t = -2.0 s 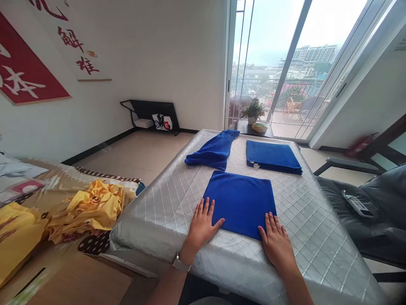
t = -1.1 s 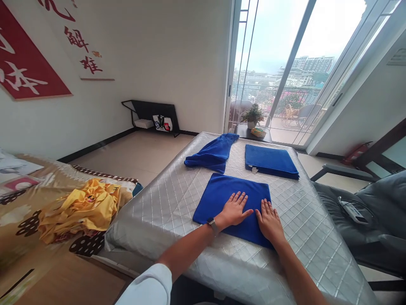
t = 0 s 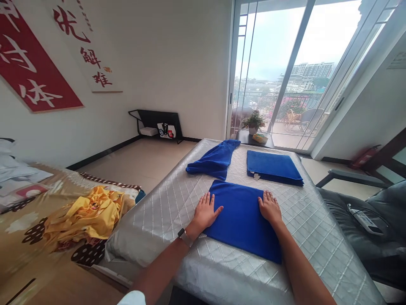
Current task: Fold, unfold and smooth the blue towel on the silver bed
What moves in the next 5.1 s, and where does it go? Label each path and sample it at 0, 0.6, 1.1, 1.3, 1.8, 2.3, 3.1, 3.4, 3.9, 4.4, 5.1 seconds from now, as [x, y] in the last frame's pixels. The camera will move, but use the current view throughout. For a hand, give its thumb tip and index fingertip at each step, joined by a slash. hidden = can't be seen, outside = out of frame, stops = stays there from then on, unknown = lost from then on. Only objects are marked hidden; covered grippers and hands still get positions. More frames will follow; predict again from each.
left hand: [224, 207]/[216, 195] [250, 196]/[245, 187] [224, 187]/[218, 179] [233, 187]/[226, 179] [255, 199]/[250, 190] [225, 188]/[217, 180] [225, 188]/[218, 180] [225, 188]/[218, 180] [264, 202]/[260, 193] [241, 194]/[237, 185] [228, 191]/[222, 181]

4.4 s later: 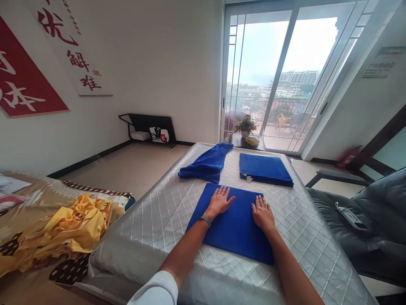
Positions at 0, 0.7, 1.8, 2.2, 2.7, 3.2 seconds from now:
left hand: [234, 197]/[230, 188] [221, 194]/[215, 185] [221, 194]/[214, 185] unknown

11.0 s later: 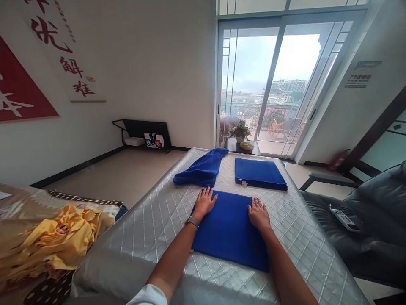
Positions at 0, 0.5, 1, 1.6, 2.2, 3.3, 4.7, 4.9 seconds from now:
left hand: [218, 196]/[214, 189] [215, 195]/[212, 189] [210, 187]/[208, 184] [211, 180]/[210, 177] [247, 205]/[245, 197] [214, 196]/[208, 189] stops

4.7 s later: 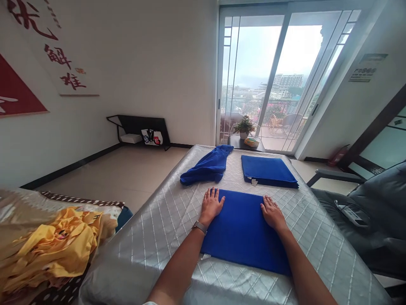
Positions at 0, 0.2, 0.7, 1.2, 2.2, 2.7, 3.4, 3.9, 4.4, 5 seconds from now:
left hand: [224, 197]/[218, 189] [223, 197]/[217, 189] [221, 197]/[216, 189] [222, 197]/[218, 188] [223, 197]/[217, 189] [240, 198]/[233, 190] [254, 204]/[248, 195] [223, 197]/[217, 188] [220, 197]/[218, 189] [267, 207]/[262, 205]

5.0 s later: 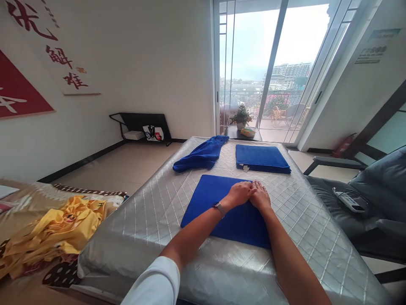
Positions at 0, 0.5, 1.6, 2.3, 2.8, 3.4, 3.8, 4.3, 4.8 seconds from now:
left hand: [255, 189]/[251, 188] [245, 188]/[241, 181] [213, 180]/[208, 174] [242, 199]/[238, 187] [222, 206]/[217, 193] [210, 208]/[205, 194] [216, 211]/[211, 195] [250, 236]/[248, 213] [206, 225]/[200, 204]
right hand: [251, 190]/[253, 182] [250, 188]/[254, 181] [251, 189]/[255, 182] [251, 201]/[254, 192] [250, 200]/[254, 191] [251, 214]/[255, 201] [252, 230]/[257, 215] stops

